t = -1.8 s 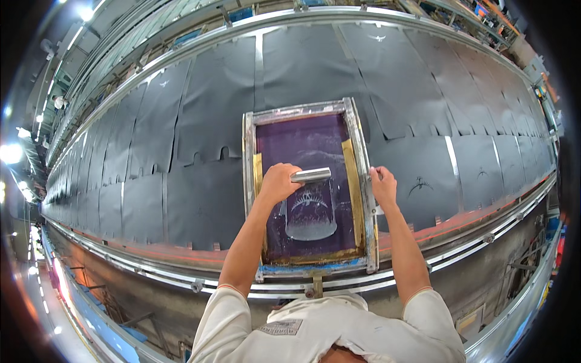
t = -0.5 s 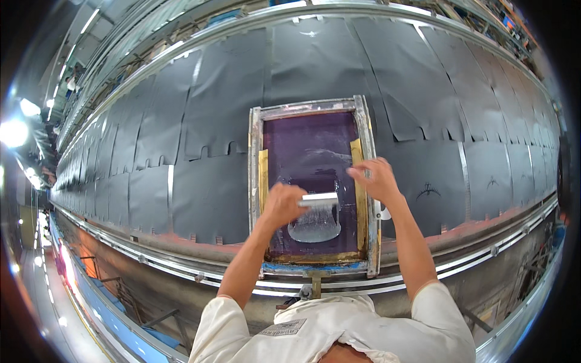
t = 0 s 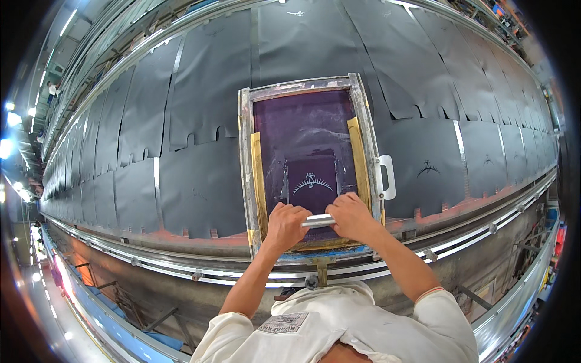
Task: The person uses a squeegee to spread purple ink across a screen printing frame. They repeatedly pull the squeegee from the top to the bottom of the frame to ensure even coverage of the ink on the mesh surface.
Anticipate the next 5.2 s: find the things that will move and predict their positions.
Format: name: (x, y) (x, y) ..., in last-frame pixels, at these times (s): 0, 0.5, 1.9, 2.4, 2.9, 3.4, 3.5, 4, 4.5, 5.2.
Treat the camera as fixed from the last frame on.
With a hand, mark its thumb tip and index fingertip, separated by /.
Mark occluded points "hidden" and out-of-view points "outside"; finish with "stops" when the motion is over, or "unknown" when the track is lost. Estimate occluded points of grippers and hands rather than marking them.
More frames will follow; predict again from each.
metal-handled squeegee: (317, 221) (314, 199) (314, 178) (308, 249) (305, 245) (289, 136) (292, 159) (282, 147) (287, 141) (298, 162)
screen printing frame with purple mesh: (310, 170) (310, 170) (312, 173) (296, 190) (294, 184) (288, 156) (288, 156) (288, 156) (288, 156) (299, 172)
left hand: (307, 220)/(308, 216) (305, 203)/(304, 202) (306, 185)/(307, 177) (297, 258)/(301, 247) (292, 248)/(293, 240) (281, 142)/(278, 134) (280, 164)/(282, 159) (273, 155)/(266, 151) (277, 150)/(271, 146) (289, 173)/(285, 162)
right hand: (333, 221)/(333, 214) (332, 203)/(331, 196) (384, 161)/(385, 164) (380, 174)/(379, 178) (377, 169)/(377, 172) (304, 142)/(309, 137) (311, 160)/(309, 155) (298, 154)/(299, 148) (303, 147)/(304, 141) (384, 153)/(389, 157)

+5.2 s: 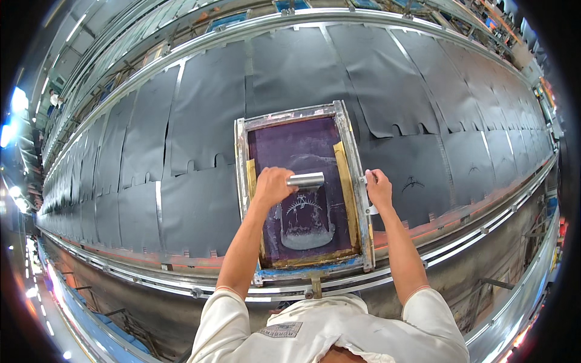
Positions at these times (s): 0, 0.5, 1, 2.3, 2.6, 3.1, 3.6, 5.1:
metal-handled squeegee: (302, 181) (341, 223) (293, 248) (285, 184) (290, 204) (285, 173) (290, 208) (288, 208)
screen printing frame with purple mesh: (302, 189) (328, 180) (287, 186) (282, 182) (282, 182) (282, 182) (285, 186) (285, 188)
left hand: (296, 189)/(292, 181) (329, 234)/(334, 221) (284, 256)/(287, 246) (280, 191)/(277, 185) (281, 207)/(279, 203) (279, 180)/(275, 175) (282, 214)/(281, 209) (282, 214)/(278, 208)
right hand: (367, 170)/(372, 173) (388, 160)/(389, 165) (346, 165)/(349, 169) (298, 187)/(298, 182) (304, 208)/(304, 202) (297, 178)/(297, 173) (333, 174)/(345, 165) (327, 168)/(334, 163)

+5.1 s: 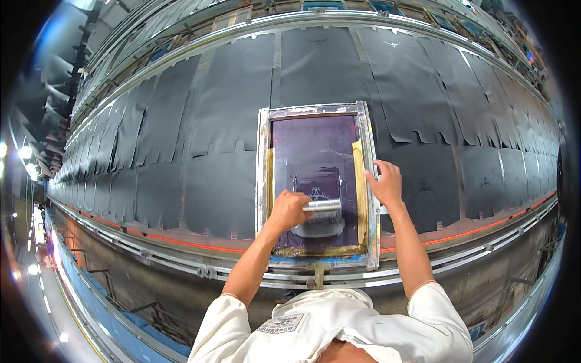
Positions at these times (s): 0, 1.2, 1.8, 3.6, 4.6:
metal-handled squeegee: (319, 206) (320, 224) (320, 171) (263, 222) (255, 206)
screen printing frame with purple mesh: (317, 183) (317, 178) (317, 178) (285, 172) (290, 158)
left hand: (311, 212)/(308, 205) (308, 226)/(311, 219) (313, 179)/(309, 171) (260, 225)/(258, 216) (251, 214)/(254, 209)
right hand: (367, 167)/(373, 162) (335, 225)/(333, 218) (331, 177)/(333, 171) (361, 164)/(361, 170) (351, 157)/(353, 161)

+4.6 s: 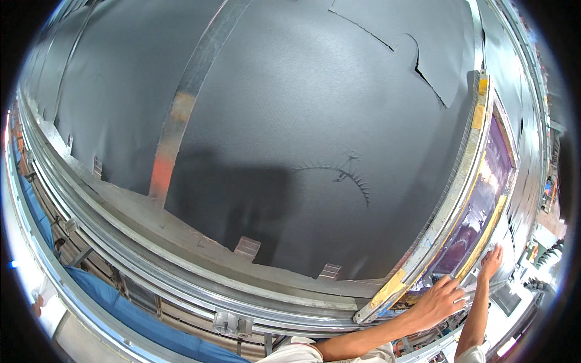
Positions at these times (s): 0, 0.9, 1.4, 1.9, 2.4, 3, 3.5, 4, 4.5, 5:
metal-handled squeegee: (457, 292) (454, 302) (456, 312) (474, 308) (456, 316) (478, 304) (509, 247) (501, 259) (491, 270) (509, 246)
screen printing frame with purple mesh: (472, 207) (450, 221) (457, 278) (497, 281) (492, 276) (491, 262) (498, 248) stops
left hand: (453, 306)/(459, 300) (449, 304)/(450, 298) (454, 314)/(455, 312) (475, 312)/(478, 307) (458, 317)/(452, 315) (474, 306)/(482, 302) (505, 251)/(508, 246) (496, 264)/(501, 258) (488, 272)/(493, 268) (505, 251)/(508, 247)
right hand: (498, 245)/(494, 246) (484, 243)/(482, 239) (475, 276)/(481, 267) (474, 311)/(478, 304) (497, 281)/(498, 273) (506, 265)/(502, 263) (505, 257)/(508, 250) (500, 265)/(502, 261) (490, 272)/(493, 269) (505, 252)/(507, 249)

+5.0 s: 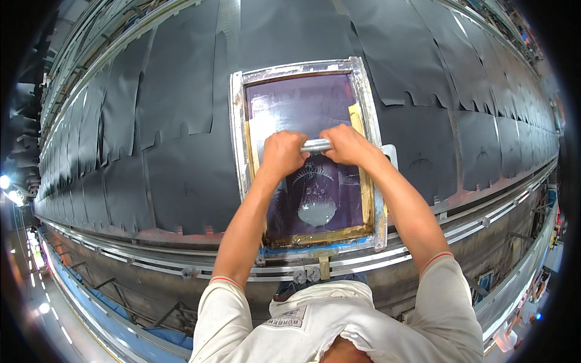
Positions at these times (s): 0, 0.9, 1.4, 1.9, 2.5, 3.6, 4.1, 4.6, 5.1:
metal-handled squeegee: (315, 146) (332, 239) (340, 234) (350, 203) (353, 220) (351, 178) (356, 235) (351, 164) (354, 230)
screen printing frame with purple mesh: (308, 157) (329, 173) (351, 175) (358, 183) (350, 183) stops
left hand: (303, 156)/(303, 150) (315, 245)/(328, 232) (334, 239)/(341, 232) (345, 211)/(342, 205) (341, 225)/(343, 218) (342, 187)/(342, 181) (341, 243)/(350, 233) (344, 175)/(341, 166) (346, 232)/(346, 225)
right hand: (328, 154)/(327, 149) (406, 156)/(408, 158) (404, 166)/(403, 163) (398, 170)/(402, 160) (363, 223)/(365, 213) (362, 184)/(362, 175) (367, 240)/(367, 231) (363, 172)/(364, 164) (365, 230)/(364, 219)

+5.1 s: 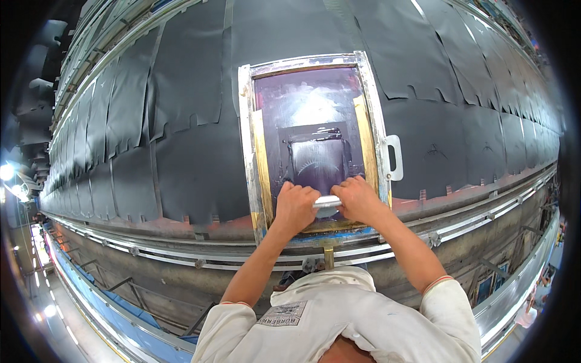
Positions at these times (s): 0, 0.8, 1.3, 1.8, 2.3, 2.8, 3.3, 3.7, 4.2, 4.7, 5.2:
metal-handled squeegee: (326, 202) (329, 216) (278, 238) (271, 175) (274, 170) (270, 148) (277, 199) (272, 143) (279, 202) (270, 154) (252, 217)
screen printing frame with purple mesh: (314, 151) (322, 151) (264, 161) (265, 162) (259, 158) (259, 158) (259, 158) (259, 158) (259, 158) (268, 160) (245, 169)
left hand: (317, 204)/(316, 196) (314, 221)/(323, 211) (272, 244)/(277, 233) (262, 180)/(264, 172) (267, 175)/(267, 169) (262, 153)/(262, 150) (266, 200)/(268, 192) (264, 150)/(264, 144) (269, 203)/(271, 198) (262, 166)/(264, 158) (242, 221)/(248, 213)
right hand: (339, 203)/(336, 191) (397, 131)/(399, 134) (343, 136)/(346, 138) (322, 142)/(332, 136) (289, 176)/(289, 167) (286, 155)/(285, 148) (293, 202)/(289, 193) (285, 150)/(287, 142) (287, 207)/(286, 194) (340, 143)/(347, 144) (325, 151)/(328, 152)

